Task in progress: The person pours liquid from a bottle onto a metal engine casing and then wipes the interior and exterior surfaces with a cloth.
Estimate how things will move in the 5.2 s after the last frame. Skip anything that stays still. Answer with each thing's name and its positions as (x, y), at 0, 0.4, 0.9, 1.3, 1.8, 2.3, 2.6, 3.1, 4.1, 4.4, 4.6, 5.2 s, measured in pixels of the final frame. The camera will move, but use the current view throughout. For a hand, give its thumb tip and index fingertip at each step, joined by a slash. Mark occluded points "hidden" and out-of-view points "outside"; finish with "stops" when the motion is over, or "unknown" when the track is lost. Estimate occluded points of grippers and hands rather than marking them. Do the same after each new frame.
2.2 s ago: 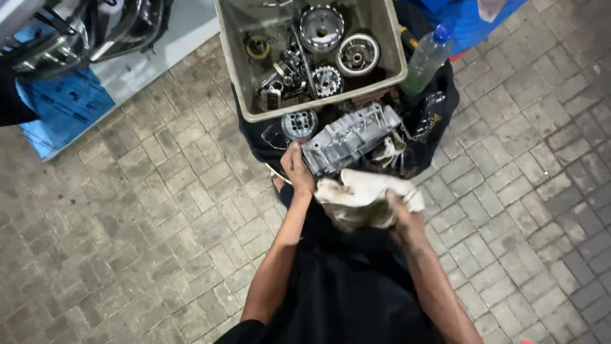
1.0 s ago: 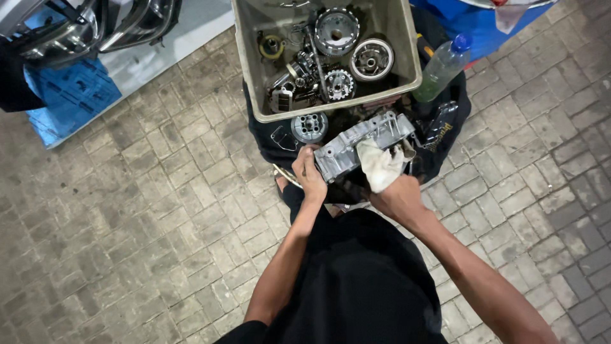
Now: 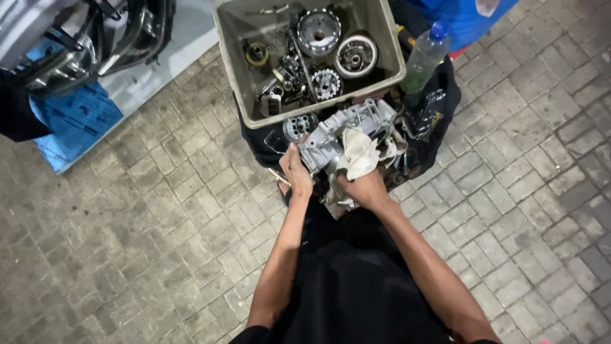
stained white cloth: (358, 156) (358, 156) (358, 157) (355, 157) (355, 155) (358, 157) (359, 160) (356, 160) (376, 152) (380, 145) (374, 142) (377, 150)
right hand: (333, 176)/(348, 159) (334, 170)/(348, 151) (337, 174)/(350, 162) (330, 170)/(346, 165) (334, 174)/(346, 152) (329, 174)/(348, 159) (335, 171)/(343, 155) (334, 175)/(339, 158) (375, 157)/(387, 147) (364, 164)/(376, 156) (351, 160)/(369, 158) (358, 165)/(370, 155)

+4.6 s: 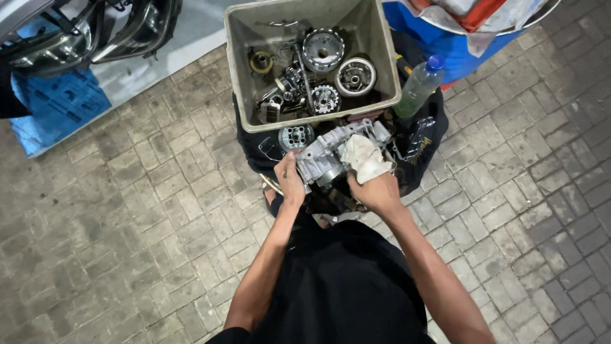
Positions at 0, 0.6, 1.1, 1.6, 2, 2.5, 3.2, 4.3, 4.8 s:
stained white cloth: (366, 159) (369, 167) (371, 172) (369, 162) (375, 164) (363, 166) (372, 155) (381, 154) (374, 168)
left hand: (292, 152)/(305, 149) (294, 157)/(310, 156) stops
right hand: (343, 174)/(360, 174) (349, 179)/(362, 171) (339, 188)/(358, 180) (353, 173)/(369, 177) (367, 175)/(382, 176) (360, 163)/(372, 161) (353, 172)/(374, 172) (367, 165)/(383, 169) (363, 173)/(375, 162)

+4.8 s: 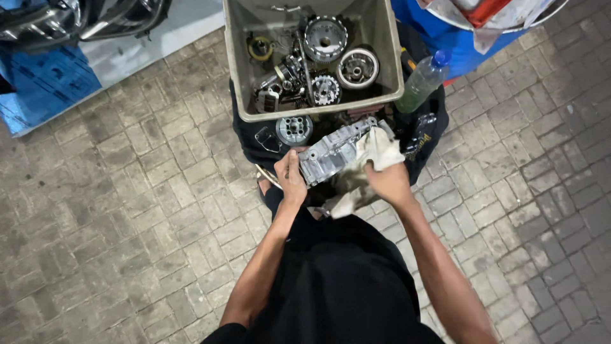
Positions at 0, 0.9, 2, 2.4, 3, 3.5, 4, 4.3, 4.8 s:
stained white cloth: (372, 162) (375, 153) (387, 161) (377, 156) (382, 155) (388, 162) (388, 142) (387, 149) (388, 140)
right hand: (361, 167)/(374, 157) (361, 160)/(372, 137) (374, 173)/(383, 177) (353, 166)/(368, 152) (368, 158)/(375, 138) (375, 165)/(382, 145) (364, 164)/(371, 153) (364, 157)/(378, 162) (376, 155)/(386, 157)

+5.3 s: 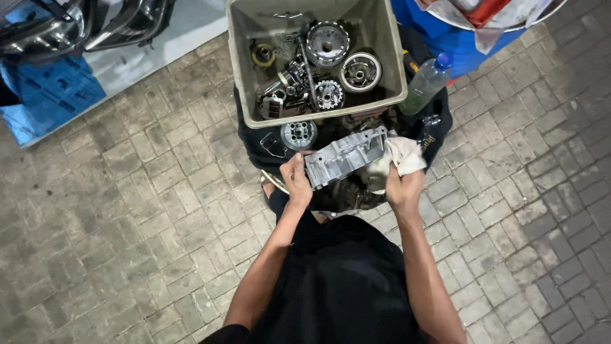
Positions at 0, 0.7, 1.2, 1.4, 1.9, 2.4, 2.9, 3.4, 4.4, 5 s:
stained white cloth: (397, 160) (363, 141) (358, 139) (362, 141) (377, 140) (386, 135) (422, 154) (330, 162) (325, 150) (366, 182)
left hand: (298, 153)/(317, 154) (298, 153)/(316, 154) (297, 153)/(317, 155) (296, 155)/(317, 156) (298, 155)/(316, 155) (297, 155)/(315, 155) (297, 154)/(316, 154) (287, 155)/(300, 136) (283, 149)/(297, 129) (286, 150)/(301, 136)
right hand: (380, 163)/(389, 147) (356, 157)/(365, 128) (344, 155)/(361, 120) (350, 154)/(357, 126) (366, 155)/(392, 123) (377, 160)/(377, 128) (424, 148)/(441, 135) (318, 189)/(335, 193) (317, 175)/(332, 173) (367, 200)/(371, 194)

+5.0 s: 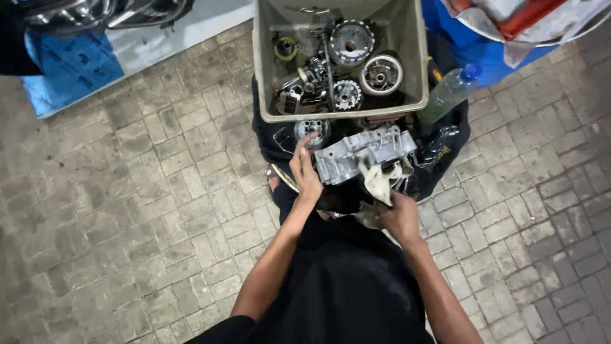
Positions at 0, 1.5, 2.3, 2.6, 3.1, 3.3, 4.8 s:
silver metal engine casing: (364, 155) (363, 157) (360, 151) (353, 145) (354, 142) stops
stained white cloth: (376, 186) (379, 198) (342, 210) (370, 211) (376, 172) (370, 157) (370, 159)
left hand: (299, 147)/(316, 134) (303, 147)/(323, 146) (298, 133)/(319, 135) (294, 123)/(316, 125) (293, 117)/(317, 121) (297, 115)/(317, 122) (291, 115)/(316, 116)
right hand: (375, 205)/(380, 199) (413, 206)/(406, 182) (376, 199)/(369, 192) (397, 203)/(386, 201) (380, 164)/(384, 149) (374, 163)/(373, 146) (379, 180)/(378, 151)

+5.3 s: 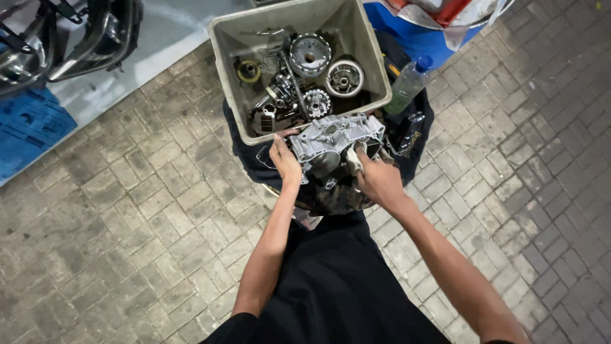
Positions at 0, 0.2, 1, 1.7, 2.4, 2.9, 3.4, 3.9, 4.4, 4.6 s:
stained white cloth: (355, 161) (345, 167) (354, 193) (374, 175) (363, 169) (375, 169) (372, 161) (365, 161) (362, 160) (363, 165)
right hand: (357, 174)/(356, 151) (344, 174)/(342, 153) (362, 191)/(359, 178) (394, 148)/(400, 145) (359, 161)/(359, 149) (391, 156)/(391, 148) (378, 155)/(381, 148) (359, 169)/(363, 146) (357, 168)/(367, 148) (361, 165)/(366, 143)

